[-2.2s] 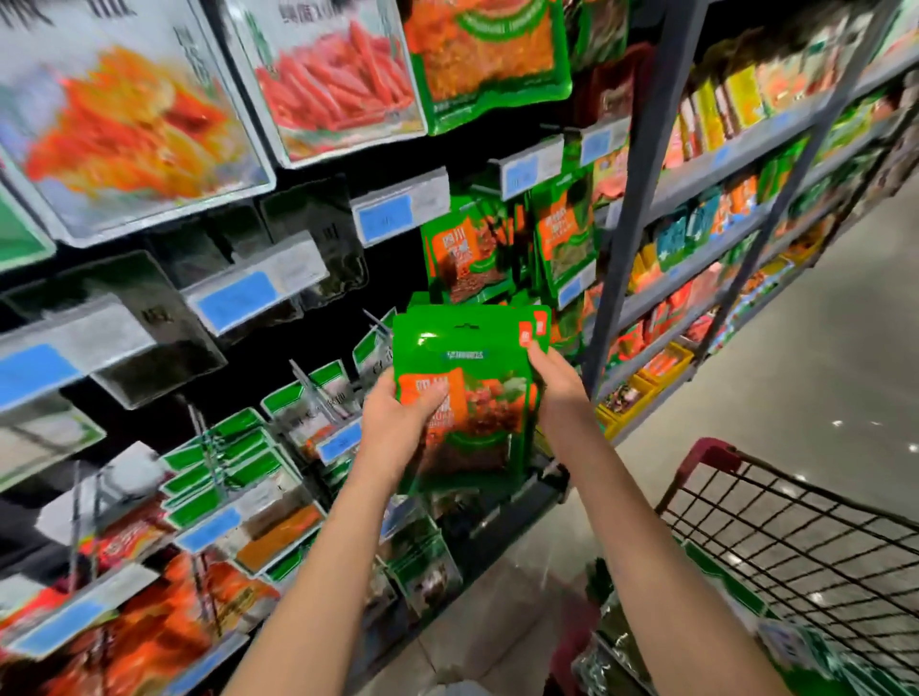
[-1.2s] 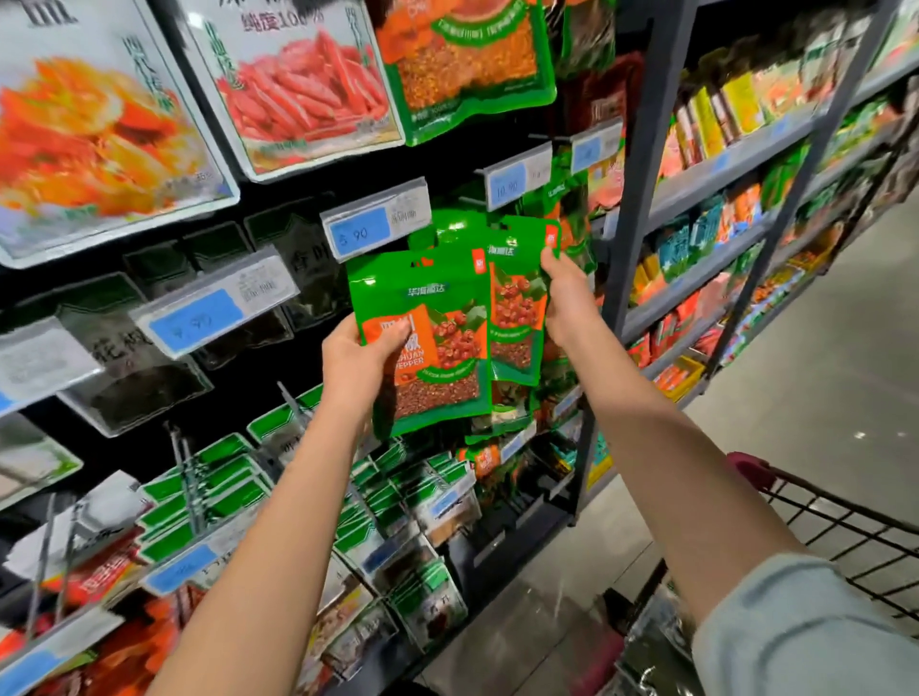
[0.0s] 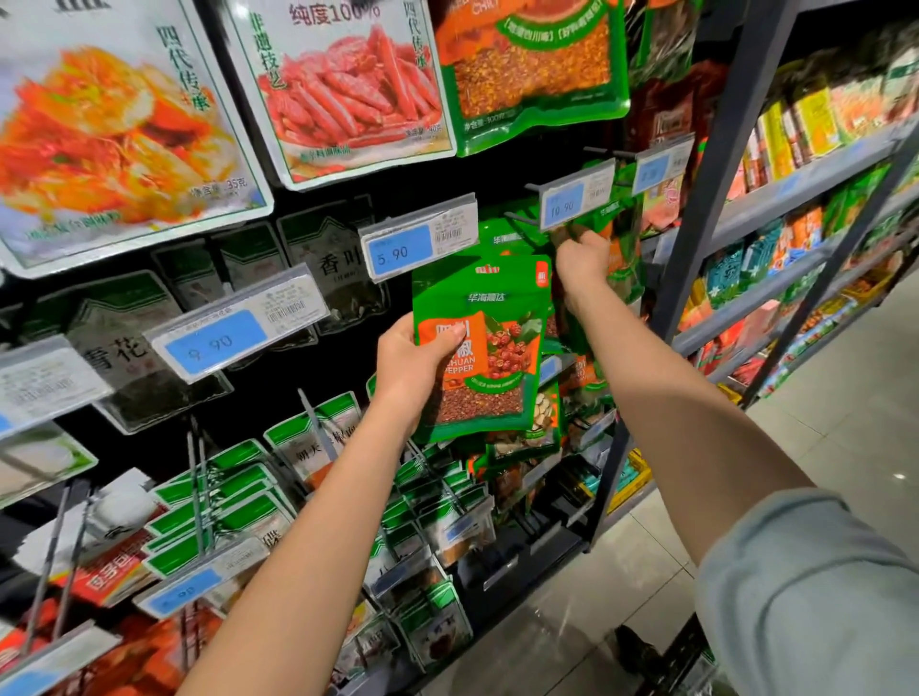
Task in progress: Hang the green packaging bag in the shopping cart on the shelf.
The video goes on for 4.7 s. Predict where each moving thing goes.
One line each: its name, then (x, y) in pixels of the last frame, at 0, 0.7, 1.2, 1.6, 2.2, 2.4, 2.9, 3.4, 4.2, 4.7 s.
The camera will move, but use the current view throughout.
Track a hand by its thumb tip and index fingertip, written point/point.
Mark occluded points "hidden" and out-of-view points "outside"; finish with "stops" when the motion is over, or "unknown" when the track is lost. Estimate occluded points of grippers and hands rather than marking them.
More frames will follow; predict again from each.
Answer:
green Sichuan pepper bag: (480, 344) (535, 312) (531, 303) (521, 285) (482, 268) stops
left hand: (460, 328)/(454, 317) (513, 282)/(512, 288) (507, 271)/(504, 292) (486, 320)/(461, 278) (474, 304)/(446, 266) (507, 323)/(483, 275) (719, 676)/(727, 624) outside outside outside
right hand: (557, 236)/(549, 236) (584, 252)/(589, 253) (572, 240)/(573, 243) (532, 286)/(563, 254) (496, 269)/(508, 240) (540, 305)/(542, 293) (807, 623)/(798, 602) outside outside outside

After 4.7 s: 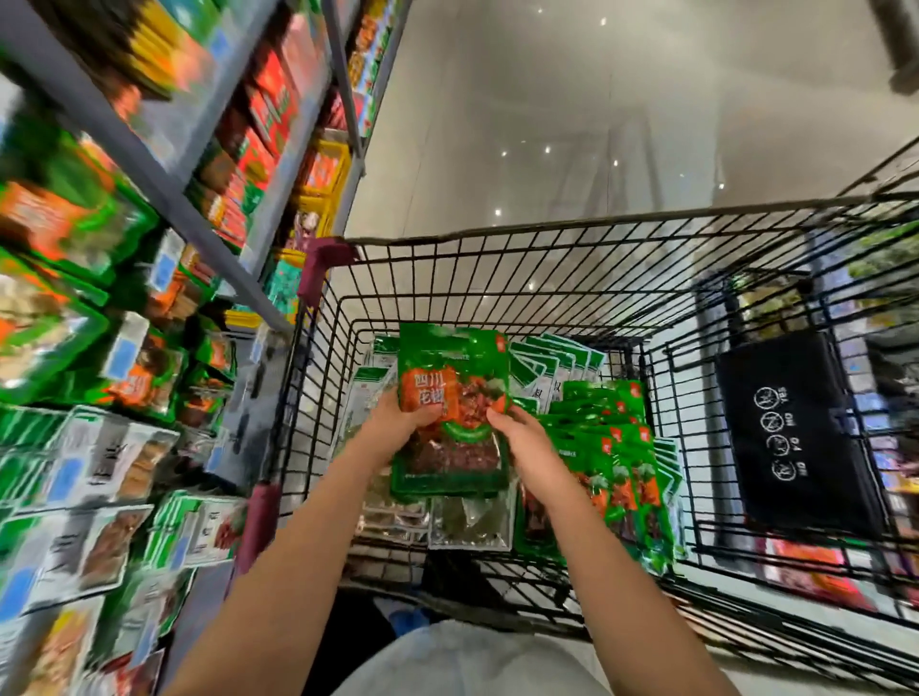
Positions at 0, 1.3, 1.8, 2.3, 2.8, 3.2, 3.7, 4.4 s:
green Sichuan pepper bag: (451, 409) outside outside outside outside outside outside outside
left hand: (448, 405)/(429, 392) outside outside outside outside outside outside outside
right hand: (475, 400)/(495, 398) outside outside outside outside outside outside outside

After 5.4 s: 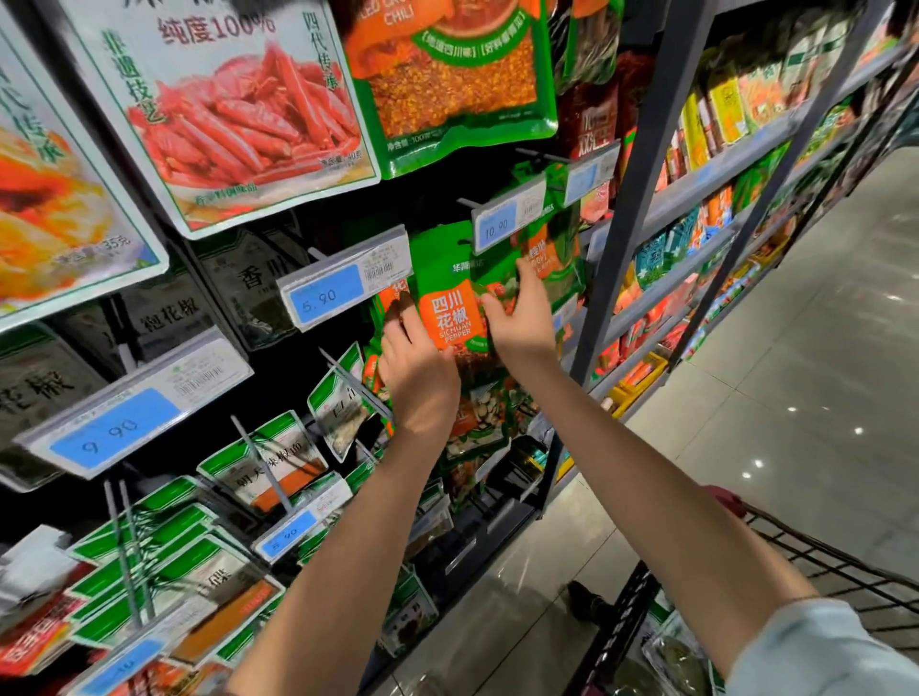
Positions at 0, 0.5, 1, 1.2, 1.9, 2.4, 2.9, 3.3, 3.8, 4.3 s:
green Sichuan pepper bag: (462, 299) (425, 274) (437, 297) stops
green Sichuan pepper bag: hidden hidden hidden hidden hidden outside outside outside (876, 690) (654, 475)
green Sichuan pepper bag: hidden hidden hidden hidden outside outside outside outside (766, 622) (554, 461)
left hand: (448, 350)/(411, 313) (404, 314)/(388, 305) (528, 411)/(519, 372) (657, 545)/(653, 524) outside outside outside outside (741, 592)/(701, 543) (541, 448)/(523, 446)
right hand: (487, 290)/(522, 257) (433, 284)/(461, 258) (557, 389)/(552, 368) (680, 529)/(667, 516) outside outside outside outside (835, 581)/(815, 566) (645, 419)/(622, 407)

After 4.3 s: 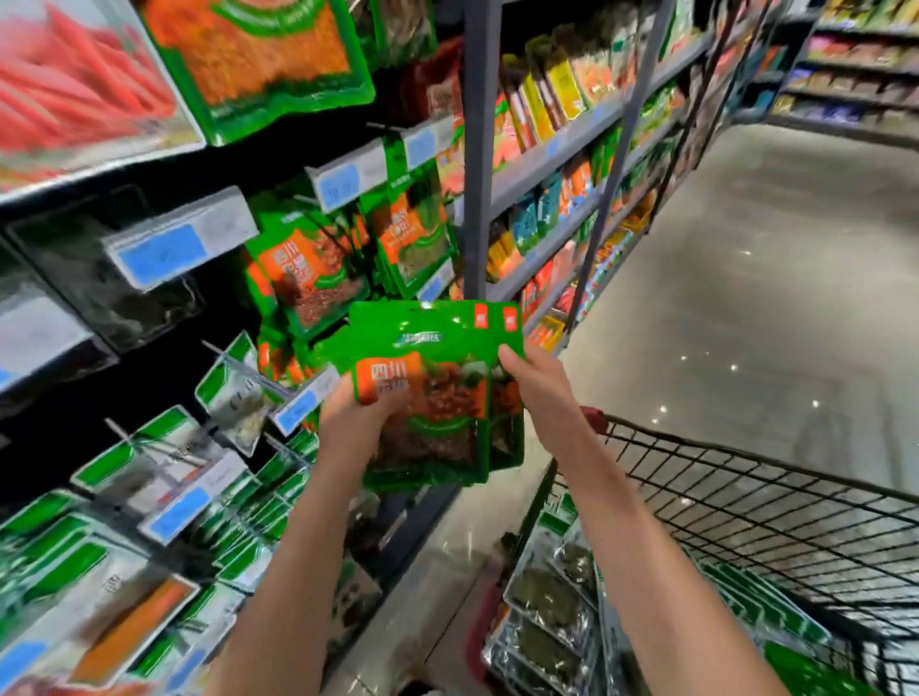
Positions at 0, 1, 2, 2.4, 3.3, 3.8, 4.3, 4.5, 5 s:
green Sichuan pepper bag: (504, 387) (344, 237) hidden hidden hidden hidden hidden hidden hidden
green Sichuan pepper bag: (422, 392) (309, 340) (345, 283) (346, 274) (318, 273) (304, 264) (301, 275) stops
left hand: (411, 383)/(395, 384) (279, 333)/(263, 321) (313, 280)/(309, 278) (315, 271)/(312, 273) (303, 311)/(271, 265) (301, 309)/(264, 269) (464, 415)/(459, 390) (577, 518)/(581, 489) (676, 692)/(687, 682)
right hand: (494, 344)/(478, 340) (368, 229)/(384, 227) (385, 224)/(393, 230) (371, 208)/(370, 222) (329, 274)/(348, 257) (320, 275)/(328, 258) (506, 390)/(506, 369) (615, 499)/(614, 486) outside

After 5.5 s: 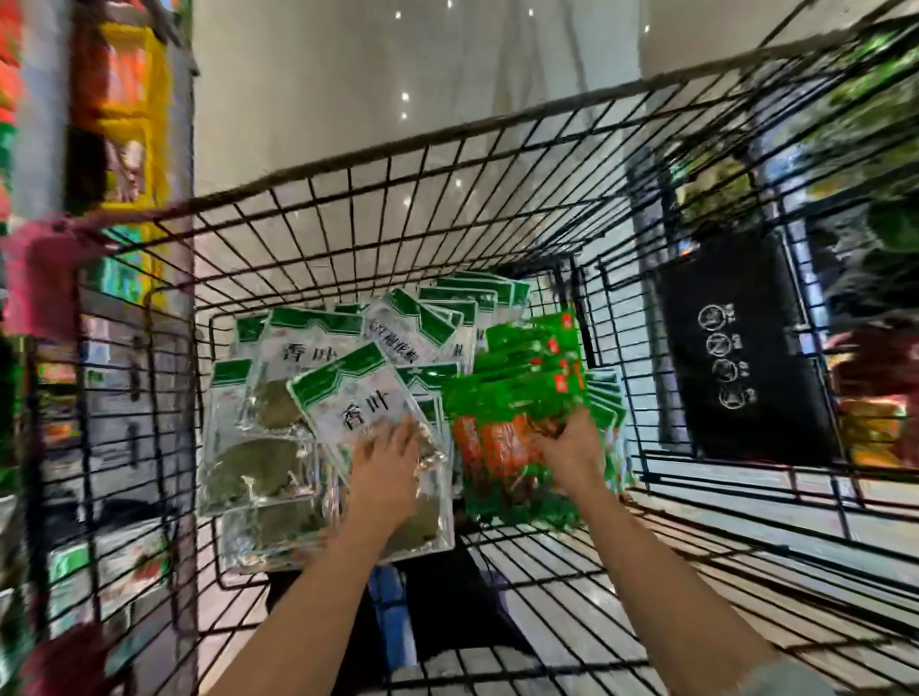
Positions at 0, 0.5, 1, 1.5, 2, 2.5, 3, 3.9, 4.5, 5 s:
green Sichuan pepper bag: (517, 445) (489, 447) (484, 461) (484, 455) (495, 437) (433, 421) (179, 399) hidden hidden hidden
green Sichuan pepper bag: (467, 445) hidden hidden hidden hidden (350, 389) outside hidden hidden hidden
left hand: (409, 478)/(415, 432) (404, 468)/(417, 421) (409, 467)/(415, 422) (407, 469)/(415, 422) (415, 459)/(414, 434) (370, 371)/(383, 369) outside unknown
right hand: (514, 432)/(568, 419) (516, 427)/(580, 398) (495, 446)/(529, 436) (491, 440)/(522, 426) (524, 411)/(533, 398) (467, 377)/(481, 338) (229, 319)/(204, 314) unknown

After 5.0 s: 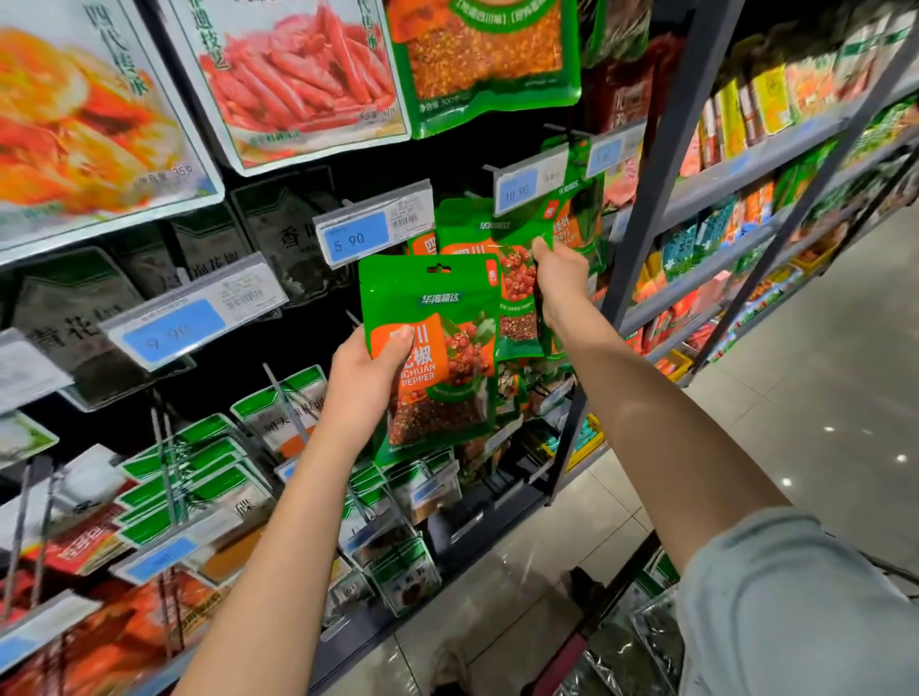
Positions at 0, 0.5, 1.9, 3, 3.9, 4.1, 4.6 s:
green Sichuan pepper bag: (510, 280) (509, 279) (519, 290) (470, 265) hidden hidden hidden
green Sichuan pepper bag: (434, 354) (422, 350) (419, 362) (403, 367) (491, 279) (494, 272) (483, 268)
left hand: (407, 325)/(408, 314) (395, 321)/(396, 308) (397, 323)/(399, 321) (369, 337)/(379, 339) (467, 249)/(468, 260) (470, 247)/(474, 263) (470, 317)/(432, 279)
right hand: (537, 242)/(552, 243) (535, 237)/(545, 240) (560, 226)/(568, 229) (511, 227)/(519, 220) (527, 228)/(538, 227) (529, 225)/(536, 226) (506, 268)/(544, 238)

